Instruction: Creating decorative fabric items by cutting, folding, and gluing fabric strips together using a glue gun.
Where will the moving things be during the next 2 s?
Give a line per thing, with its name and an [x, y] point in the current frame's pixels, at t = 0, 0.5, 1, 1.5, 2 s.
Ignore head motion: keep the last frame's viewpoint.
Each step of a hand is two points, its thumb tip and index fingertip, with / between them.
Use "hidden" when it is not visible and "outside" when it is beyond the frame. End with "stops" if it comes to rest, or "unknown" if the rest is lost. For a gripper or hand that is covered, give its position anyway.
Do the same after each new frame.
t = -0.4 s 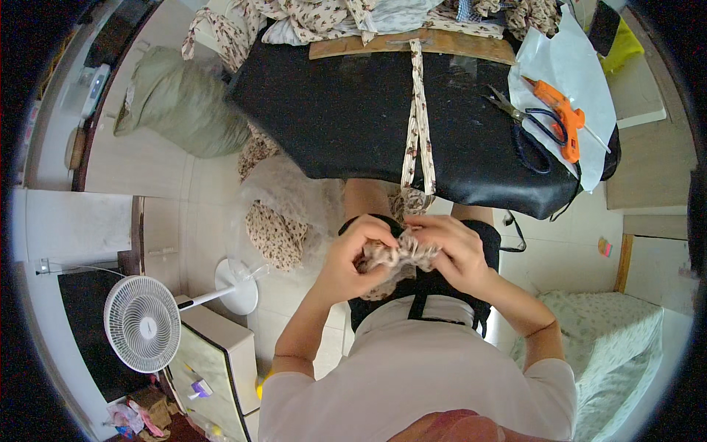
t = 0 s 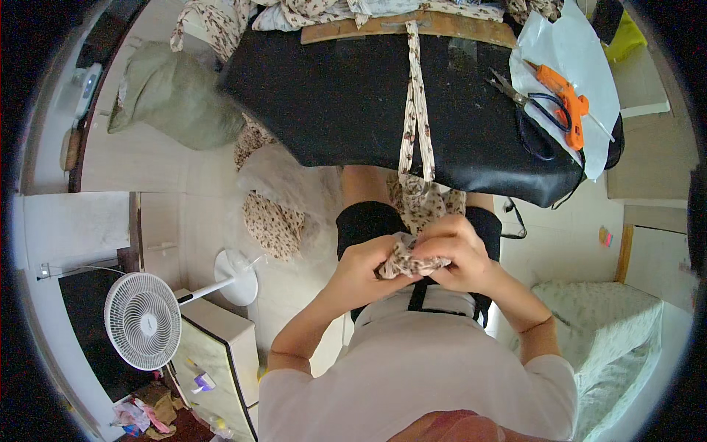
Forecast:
gathered floral fabric strip: [409, 257] [424, 292] [395, 279] [275, 255] [277, 216]
left hand: [414, 277]/[403, 257] [396, 298]/[394, 299] [389, 279]/[368, 277] [235, 239]/[241, 238] [276, 168]/[270, 163]
right hand: [419, 263]/[421, 255] [405, 294]/[406, 263] [392, 277]/[388, 260] [387, 264]/[384, 251] [498, 251]/[485, 237]

